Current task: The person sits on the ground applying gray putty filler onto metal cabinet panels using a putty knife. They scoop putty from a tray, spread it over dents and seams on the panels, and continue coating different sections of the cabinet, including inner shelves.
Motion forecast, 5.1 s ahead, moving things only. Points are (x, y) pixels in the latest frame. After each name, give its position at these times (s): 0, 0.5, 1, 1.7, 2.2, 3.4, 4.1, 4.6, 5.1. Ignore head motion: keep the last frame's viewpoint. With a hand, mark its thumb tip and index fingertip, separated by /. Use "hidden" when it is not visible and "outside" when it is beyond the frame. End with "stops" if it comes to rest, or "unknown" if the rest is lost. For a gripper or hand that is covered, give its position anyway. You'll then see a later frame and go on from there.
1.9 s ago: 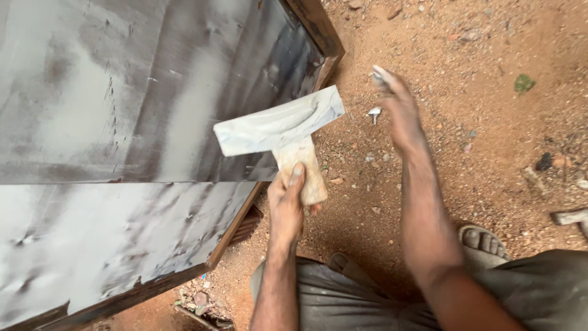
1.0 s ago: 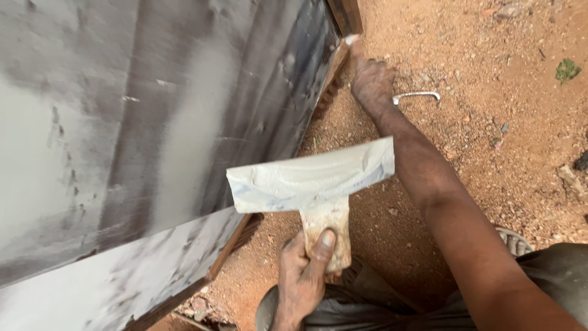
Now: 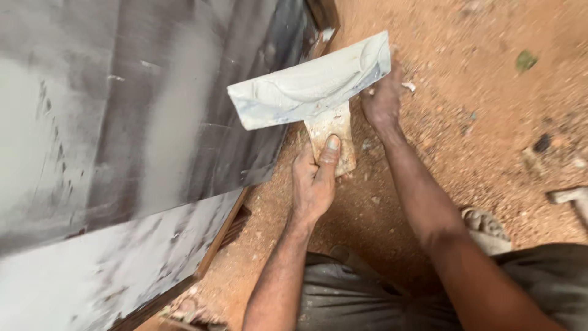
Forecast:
wide putty knife with gray filler: (320, 99) (345, 101) outside (232, 321) (231, 311) (208, 311) (208, 308) (218, 286) (295, 220)
left hand: (333, 141)/(339, 145) (360, 152)/(370, 150) outside (256, 329)/(258, 317) (247, 318)/(255, 305) (215, 314)/(223, 297) (217, 313)/(224, 296) (235, 301)/(245, 289) (293, 260)/(307, 249)
right hand: (363, 79)/(383, 47) (417, 66)/(445, 33) (286, 233)/(247, 231) (261, 263)/(224, 282) (237, 250)/(207, 265) (229, 242)/(214, 241) (229, 248)/(217, 242) (242, 267)/(230, 256) (248, 226)/(223, 191)

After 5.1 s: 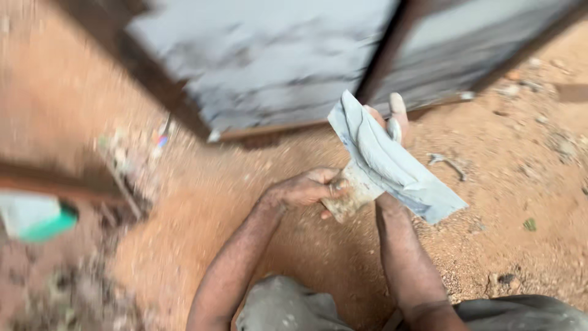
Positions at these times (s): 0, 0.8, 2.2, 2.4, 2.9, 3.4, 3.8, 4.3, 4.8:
wide putty knife with gray filler: (381, 167) (490, 154) (514, 143) (491, 140) (464, 100) (457, 97) (457, 100) (455, 97) (441, 103)
left hand: (347, 192)/(355, 197) (570, 64)/outside (519, 42)/(577, 9) (474, 68)/(517, 54) (482, 88)/(508, 58) (476, 44)/(505, 46) (490, 40)/(509, 35) (486, 42)/(507, 37) (472, 39)/(494, 41)
right hand: (386, 129)/(384, 96) (480, 165)/(492, 147) (508, 150)/(519, 144) (480, 148)/(498, 136) (443, 118)/(463, 95) (434, 118)/(459, 93) (430, 114)/(460, 90) (432, 116)/(459, 94) (425, 123)/(442, 102)

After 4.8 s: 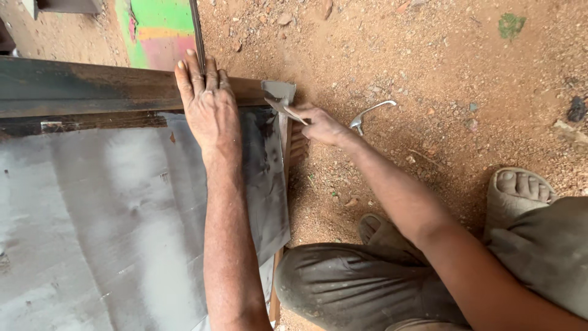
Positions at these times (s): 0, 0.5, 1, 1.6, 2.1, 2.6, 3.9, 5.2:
wide putty knife with gray filler: (285, 110) (303, 124) (293, 117) (302, 118) (316, 128) (299, 122) (327, 132) (312, 127)
left hand: (213, 100)/(219, 66) (214, 97)/(215, 66) (215, 98)/(218, 69) (213, 98)/(217, 68) (214, 95)/(218, 66) (215, 98)/(221, 67) (228, 86)/(227, 59) (369, 278)/(365, 254)
right hand: (303, 134)/(284, 108) (298, 111)/(297, 106) (288, 99)/(285, 100) (295, 102)/(292, 100) (309, 112)/(302, 111) (294, 107)/(291, 107) (326, 136)/(317, 114) (331, 145)/(313, 149)

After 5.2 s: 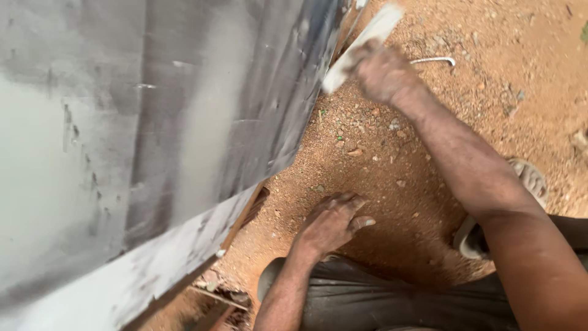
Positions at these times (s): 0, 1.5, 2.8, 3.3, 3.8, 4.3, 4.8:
wide putty knife with gray filler: (360, 51) (265, 264) (300, 276) (276, 268) (235, 284) (225, 278) (208, 269)
left hand: (370, 222)/(366, 200) outside unknown
right hand: (372, 81)/(347, 78) (291, 271)/(263, 268) (297, 308)/(311, 262) (272, 286)/(279, 255) (224, 288)/(234, 270) (213, 279)/(240, 268) (193, 274)/(206, 263)

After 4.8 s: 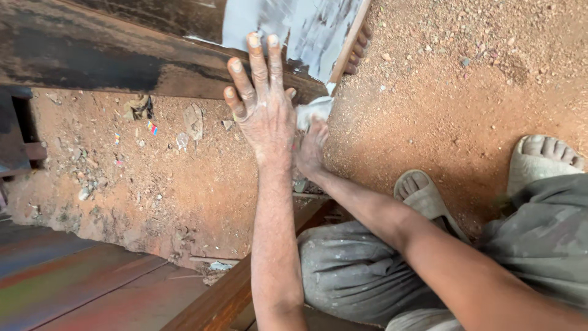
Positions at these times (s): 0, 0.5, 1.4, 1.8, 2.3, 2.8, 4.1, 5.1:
wide putty knife with gray filler: (314, 112) (328, 102) (328, 109) (316, 135) (366, 92) (366, 58) (365, 81) (354, 74)
left hand: (286, 87)/(273, 47) (281, 89)/(261, 46) (287, 98)/(267, 57) (287, 96)/(262, 55) (270, 98)/(243, 61) (276, 107)/(240, 71) (270, 107)/(258, 67) (274, 106)/(256, 68)
right hand: (294, 125)/(314, 97) (336, 126)/(325, 96) (327, 131)/(321, 99) (322, 145)/(308, 124) (372, 88)/(358, 81) (373, 44)/(362, 43) (371, 73)/(360, 67) (361, 66)/(350, 55)

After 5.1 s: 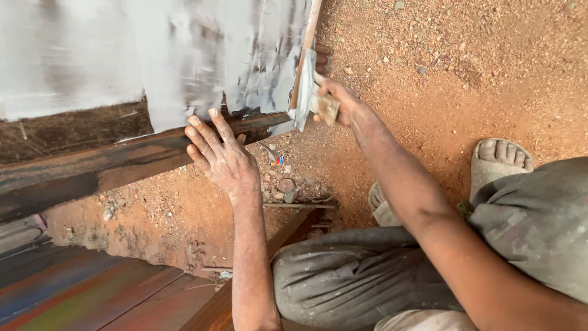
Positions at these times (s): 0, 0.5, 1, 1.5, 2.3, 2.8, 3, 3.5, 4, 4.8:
wide putty knife with gray filler: (311, 95) (308, 126) (299, 118) (303, 122) (294, 133) (296, 135) (342, 93) (325, 102) (345, 73) (327, 128)
left hand: (239, 136)/(210, 111) (239, 137)/(210, 112) (238, 137)/(207, 113) (239, 136)/(208, 113) (239, 137)/(209, 113) (237, 137)/(207, 113) (229, 135)/(209, 113) (224, 143)/(211, 109) (236, 133)/(213, 109) (232, 136)/(213, 111)
right hand: (315, 89)/(308, 76) (309, 119)/(305, 110) (299, 124)/(298, 111) (301, 121)/(300, 109) (290, 134)/(292, 120) (292, 154)/(296, 131) (339, 112)/(326, 95) (325, 125)/(325, 114) (350, 97)/(343, 77) (318, 136)/(314, 122)

